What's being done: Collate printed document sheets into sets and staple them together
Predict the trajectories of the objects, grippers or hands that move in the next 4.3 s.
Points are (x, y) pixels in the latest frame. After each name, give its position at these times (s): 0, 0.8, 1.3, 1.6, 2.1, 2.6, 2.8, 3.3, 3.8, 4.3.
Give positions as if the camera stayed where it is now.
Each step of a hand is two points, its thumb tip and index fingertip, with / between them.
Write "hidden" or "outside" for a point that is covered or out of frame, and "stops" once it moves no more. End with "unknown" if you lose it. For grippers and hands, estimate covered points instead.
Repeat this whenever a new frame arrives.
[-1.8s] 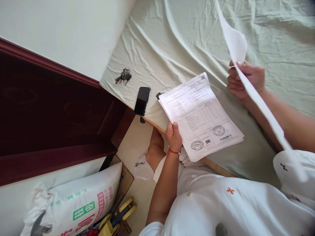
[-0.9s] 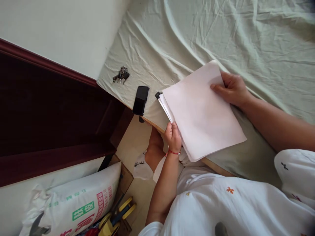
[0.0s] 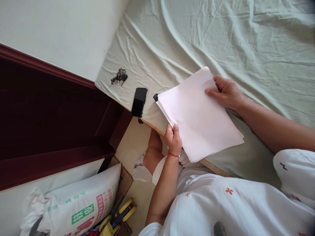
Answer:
stack of printed documents: (198, 115) (193, 105) (194, 104) (193, 103) (192, 96) (195, 110) (194, 110) (191, 114) (194, 111) (191, 113)
blank white cover sheet: (199, 113) (193, 103) (194, 103) (193, 103) (193, 91) (197, 110) (197, 106) (218, 71) (232, 72) (201, 103)
black smartphone: (139, 102) (139, 102) (139, 100) (135, 98) stops
left hand: (176, 124)/(176, 131) (156, 116)/(156, 116) (147, 105)/(129, 99) (140, 104)/(126, 97) (147, 103)/(142, 100) (183, 125)/(180, 121) (185, 126)/(181, 121) (183, 123)/(180, 118) stops
right hand: (204, 93)/(207, 84) (207, 95)/(205, 89) (208, 93)/(205, 89) (209, 92)/(205, 87) (215, 81)/(212, 77) (206, 92)/(206, 83) (205, 89)/(208, 84) (227, 65)/(231, 68) (221, 70)/(224, 76) (207, 88)/(216, 84)

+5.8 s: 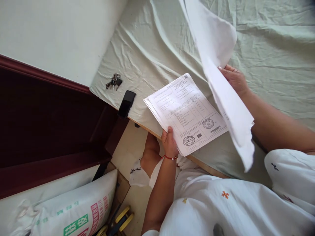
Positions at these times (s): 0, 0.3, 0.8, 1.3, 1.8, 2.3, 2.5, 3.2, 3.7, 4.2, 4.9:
stack of printed documents: (185, 114) (171, 118) (186, 115) (187, 113) (185, 115) (187, 106) (187, 109) (187, 112) (188, 113) (187, 116) (186, 116)
blank white cover sheet: hidden (197, 89) (195, 108) (194, 107) (193, 94) (214, 77) (225, 69) (191, 96) (191, 99) stops

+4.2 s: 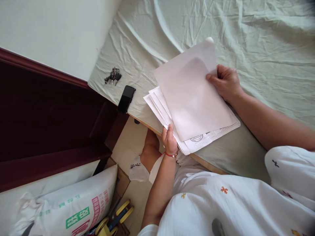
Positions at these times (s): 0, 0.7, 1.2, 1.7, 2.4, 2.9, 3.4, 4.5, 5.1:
stack of printed documents: (187, 113) (187, 113) (185, 118) (187, 111) (190, 104) stops
blank white cover sheet: (193, 92) (193, 94) (201, 74) (197, 87) (192, 102) (192, 101) (192, 102) (193, 105) (191, 106)
left hand: (170, 124)/(169, 118) (171, 124)/(173, 118) (171, 123)/(171, 117) (171, 123)/(172, 117) (178, 123)/(175, 118) (178, 123)/(177, 118) (181, 123)/(177, 117) (182, 124)/(180, 121) (181, 124)/(179, 121)
right hand: (204, 76)/(211, 79) (200, 78)/(210, 81) (218, 59)/(219, 67) unknown

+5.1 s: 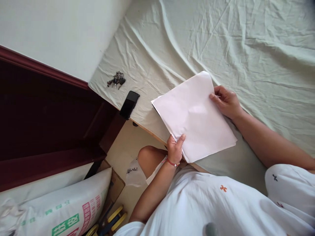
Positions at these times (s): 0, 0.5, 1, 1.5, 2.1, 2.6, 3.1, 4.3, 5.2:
stack of printed documents: (195, 117) (175, 118) (182, 118) (176, 111) (183, 106) (198, 141) (199, 118) (194, 118) (192, 118)
blank white cover sheet: (195, 117) (175, 118) (182, 123) (176, 111) (183, 106) (198, 141) (199, 118) (194, 118) (192, 118)
left hand: (184, 134)/(182, 131) (166, 140)/(165, 134) unknown
right hand: (207, 96)/(211, 96) (203, 122)/(195, 120) (200, 120)/(193, 105) (205, 116)/(199, 116) (210, 126)/(212, 112) (227, 138)/(212, 125) (222, 119)/(220, 111) (220, 127)/(219, 117) (215, 130)/(215, 119)

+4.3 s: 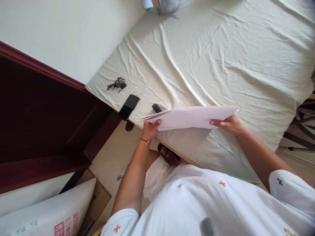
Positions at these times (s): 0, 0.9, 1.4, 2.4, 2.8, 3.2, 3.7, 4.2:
stack of printed documents: (190, 118) (187, 118) (190, 114) (183, 118) (191, 127) (193, 130) (190, 130) (192, 127)
blank white cover sheet: (190, 118) (187, 118) (190, 114) (183, 118) (191, 127) (193, 130) (190, 130) (192, 127)
left hand: (161, 119)/(159, 119) (162, 125)/(160, 121) (162, 124)/(162, 126) (172, 127)/(172, 124) (177, 132)/(177, 127) (170, 126)/(168, 117) (167, 121)/(163, 116) (169, 120)/(167, 114)
right hand: (210, 123)/(209, 117) (206, 127)/(206, 119) (207, 124)/(205, 117) (217, 125)/(212, 122) (210, 123)/(204, 121) (201, 119)/(203, 123) (198, 113)/(199, 121) (199, 113)/(206, 119)

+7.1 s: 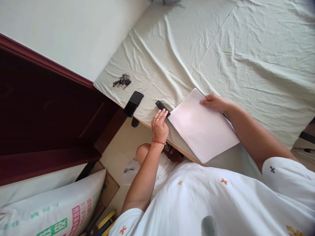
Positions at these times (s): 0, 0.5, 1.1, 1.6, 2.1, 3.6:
stack of printed documents: (203, 126) (205, 127) (194, 123) (195, 123) (194, 124) (193, 125)
blank white cover sheet: (203, 126) (205, 127) (194, 123) (196, 123) (196, 124) (223, 112)
left hand: (161, 120)/(168, 112) (165, 123)/(166, 113) (176, 131)/(178, 136) (176, 130)/(177, 134) (174, 130)/(176, 130) (173, 130)/(175, 128)
right hand: (197, 105)/(200, 105) (204, 104)/(209, 103) (204, 102)/(201, 106) (205, 103)/(203, 103) (207, 102)/(206, 104) (218, 93)/(220, 98)

